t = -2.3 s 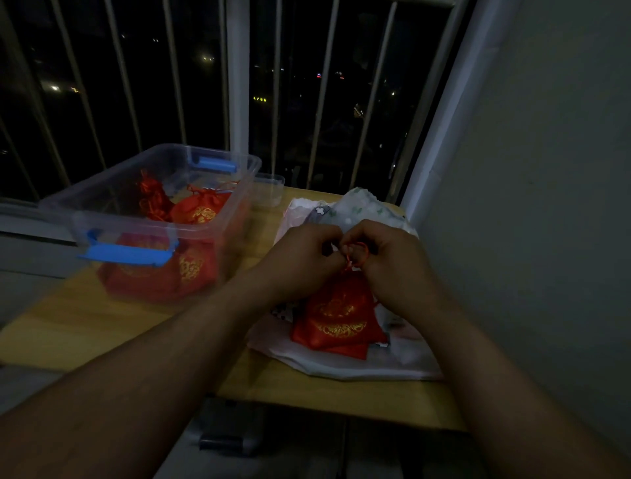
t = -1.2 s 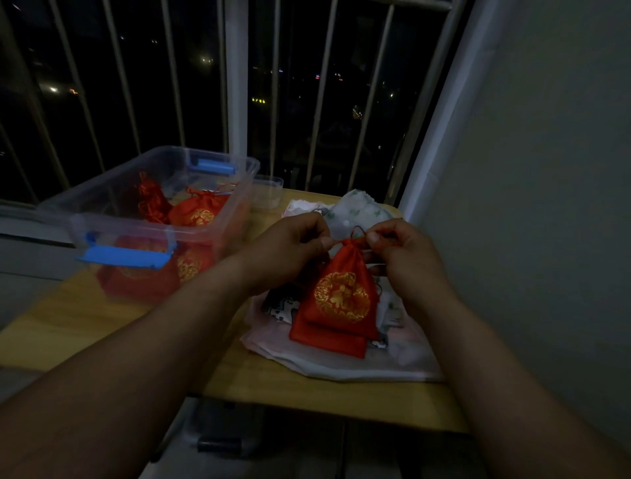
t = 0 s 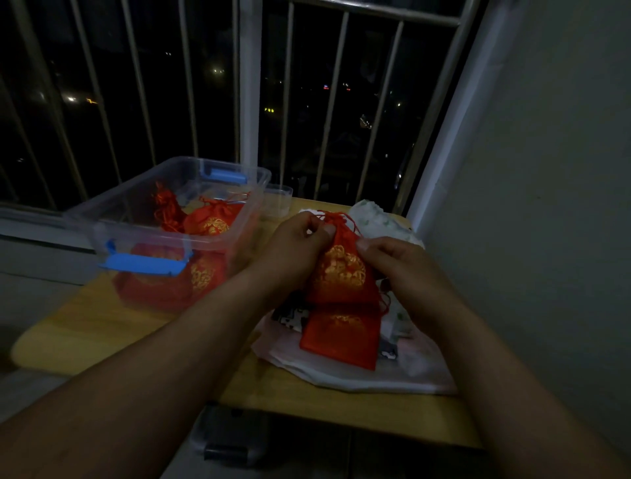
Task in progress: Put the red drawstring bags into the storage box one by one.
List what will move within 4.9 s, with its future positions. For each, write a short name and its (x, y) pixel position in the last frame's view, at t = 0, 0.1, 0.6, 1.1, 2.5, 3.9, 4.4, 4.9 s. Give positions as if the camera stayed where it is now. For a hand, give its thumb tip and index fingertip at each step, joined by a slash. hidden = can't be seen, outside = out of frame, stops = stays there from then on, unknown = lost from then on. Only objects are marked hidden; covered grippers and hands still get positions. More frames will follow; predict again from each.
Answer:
red drawstring bag with gold emblem: (342, 265) (336, 259) (303, 175) hidden hidden hidden hidden hidden
red drawstring bag with gold emblem: (342, 334) (342, 334) (342, 334) (342, 334) (342, 314) (361, 295) (357, 285) (357, 312)
left hand: (331, 222)/(332, 234) (326, 216)/(328, 228) (299, 247)/(312, 250) (296, 239)/(308, 242) (352, 257)/(340, 270) (309, 227)/(308, 248) (290, 224)/(302, 231) (334, 216)/(332, 240)
right hand: (361, 239)/(349, 251) (354, 244)/(346, 255) (325, 174)/(318, 183) (276, 164)/(271, 186) (360, 268)/(360, 274) (398, 253)/(405, 272) (412, 253)/(426, 266) (392, 239)/(399, 255)

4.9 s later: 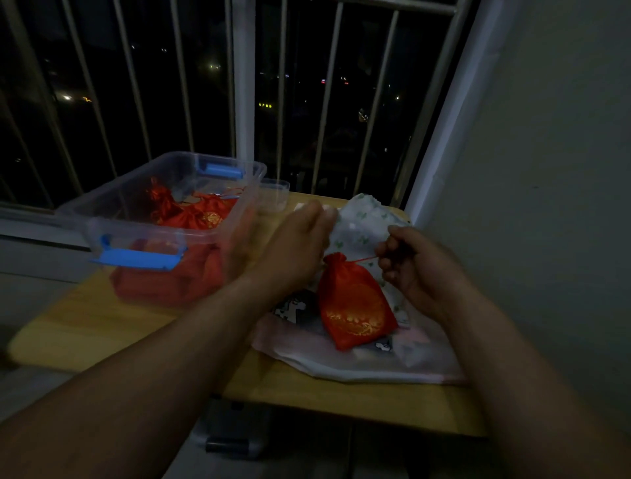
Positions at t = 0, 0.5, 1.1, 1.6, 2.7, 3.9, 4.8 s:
red drawstring bag with gold emblem: (353, 303) (364, 312) (331, 321) (324, 311) (346, 323) (333, 317) (333, 322)
left hand: (329, 208)/(328, 233) (350, 231)/(362, 252) (334, 211)/(334, 244) (315, 209)/(323, 238) (331, 205)/(342, 218) (342, 264)/(340, 271) (334, 261)/(337, 269)
right hand: (388, 230)/(394, 246) (355, 238)/(348, 250) (330, 264)/(325, 266) (331, 254)/(323, 254) (332, 265)/(330, 272) (349, 262)/(345, 264) (351, 266)/(345, 266)

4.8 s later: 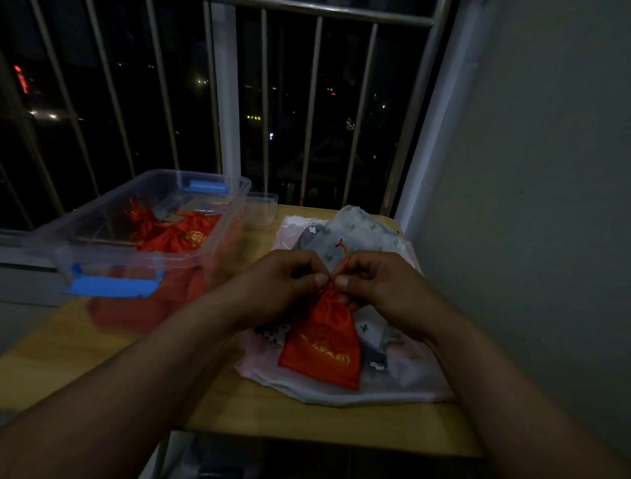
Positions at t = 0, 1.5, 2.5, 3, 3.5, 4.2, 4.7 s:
red drawstring bag with gold emblem: (323, 342) (340, 346) (344, 312) (342, 314) (318, 267) (189, 211) (189, 211)
translucent cactus-print drawstring bag: (357, 236) (357, 236) (357, 236) (357, 236) (357, 236) (357, 236) (354, 268)
left hand: (323, 277)/(326, 285) (332, 271)/(329, 280) (324, 260)/(324, 267) (337, 263)/(348, 279) (280, 228)/(299, 250) (272, 249)/(286, 247) (345, 279)/(327, 265)
right hand: (340, 281)/(334, 281) (334, 266)/(328, 270) (359, 248)/(350, 252) (358, 246)/(351, 251) (332, 249)/(326, 260) (257, 155)/(250, 177) (388, 267)/(389, 284)

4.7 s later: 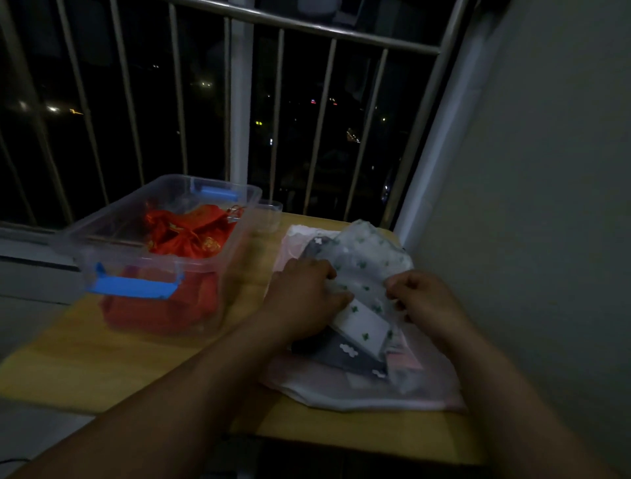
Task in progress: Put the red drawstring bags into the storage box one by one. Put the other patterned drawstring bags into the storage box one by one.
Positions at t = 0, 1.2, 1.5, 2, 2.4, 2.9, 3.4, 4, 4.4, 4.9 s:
translucent cactus-print drawstring bag: (363, 281) (356, 295) (342, 321) (340, 358) (340, 358) (340, 359) (342, 392) (354, 393) (352, 388) (346, 403)
left hand: (350, 290)/(333, 275) (311, 282)/(329, 285) (319, 248)/(323, 274) (326, 262)/(335, 271) (311, 243)/(332, 248) (285, 235)/(301, 248) (325, 246)/(330, 267) (339, 265)/(341, 287) (319, 238)/(324, 267) (321, 230)/(342, 246)
right hand: (391, 281)/(391, 297) (381, 275)/(376, 280) (376, 282)/(363, 280) (369, 271)/(355, 274) (383, 253)/(362, 258) (398, 260)/(408, 279) (391, 257)/(399, 277) (341, 283)/(337, 297) (346, 283)/(337, 284) (322, 296)/(323, 313)

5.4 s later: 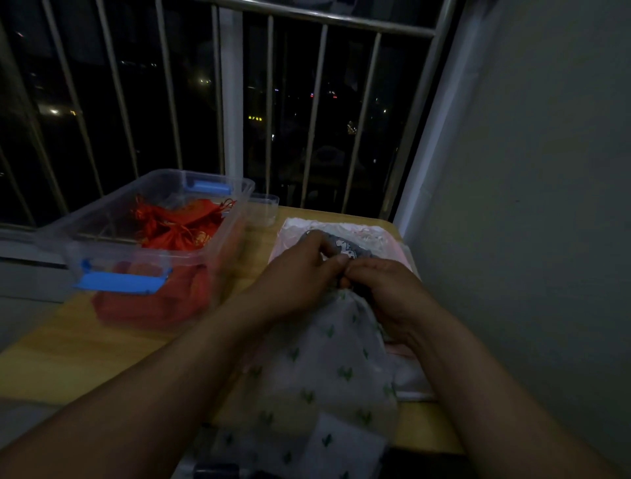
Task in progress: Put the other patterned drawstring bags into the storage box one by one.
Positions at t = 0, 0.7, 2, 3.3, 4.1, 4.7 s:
translucent cactus-print drawstring bag: (317, 383) (319, 381) (338, 378) (333, 381) (327, 380) (313, 371)
left hand: (347, 255)/(338, 257) (339, 275)/(337, 280) (342, 270)/(339, 281) (334, 263)/(330, 274) (328, 260)/(318, 273) (298, 252)/(295, 258)
right hand: (344, 276)/(340, 283) (341, 272)/(342, 274) (343, 254)/(339, 251) (339, 255)/(333, 259) (341, 256)/(335, 265) (339, 260)/(334, 268)

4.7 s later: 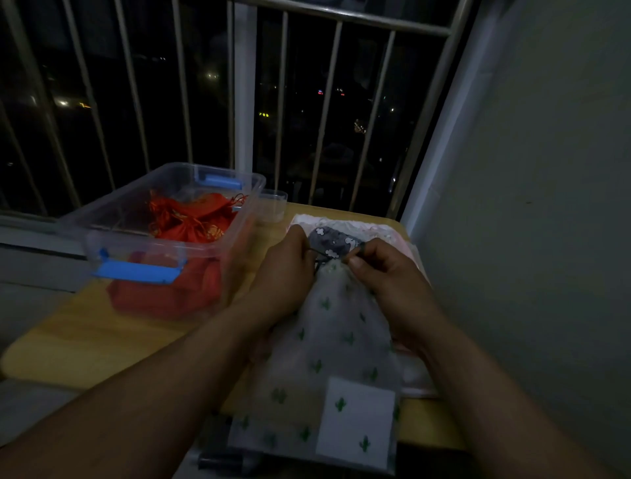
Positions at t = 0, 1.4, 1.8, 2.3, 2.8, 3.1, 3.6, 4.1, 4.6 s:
translucent cactus-print drawstring bag: (325, 363) (346, 277) (284, 185) (168, 202) (176, 222) stops
gray unicorn-print drawstring bag: (333, 243) (333, 243) (333, 243) (333, 243) (333, 243) (333, 243) (339, 296) (349, 305) (349, 335)
left hand: (308, 247)/(305, 253) (318, 237)/(335, 227) (239, 169)/(256, 146) (127, 181)/(115, 208) (188, 174)/(197, 197) (297, 207)/(302, 186) (314, 264)/(303, 254) (314, 258)/(303, 249) (312, 254)/(322, 258)
right hand: (350, 256)/(344, 264) (396, 236)/(377, 249) (317, 165)/(313, 165) (183, 187)/(185, 182) (238, 179)/(236, 182) (320, 206)/(315, 213) (384, 279)/(380, 276) (384, 275)/(385, 272) (383, 278)/(369, 277)

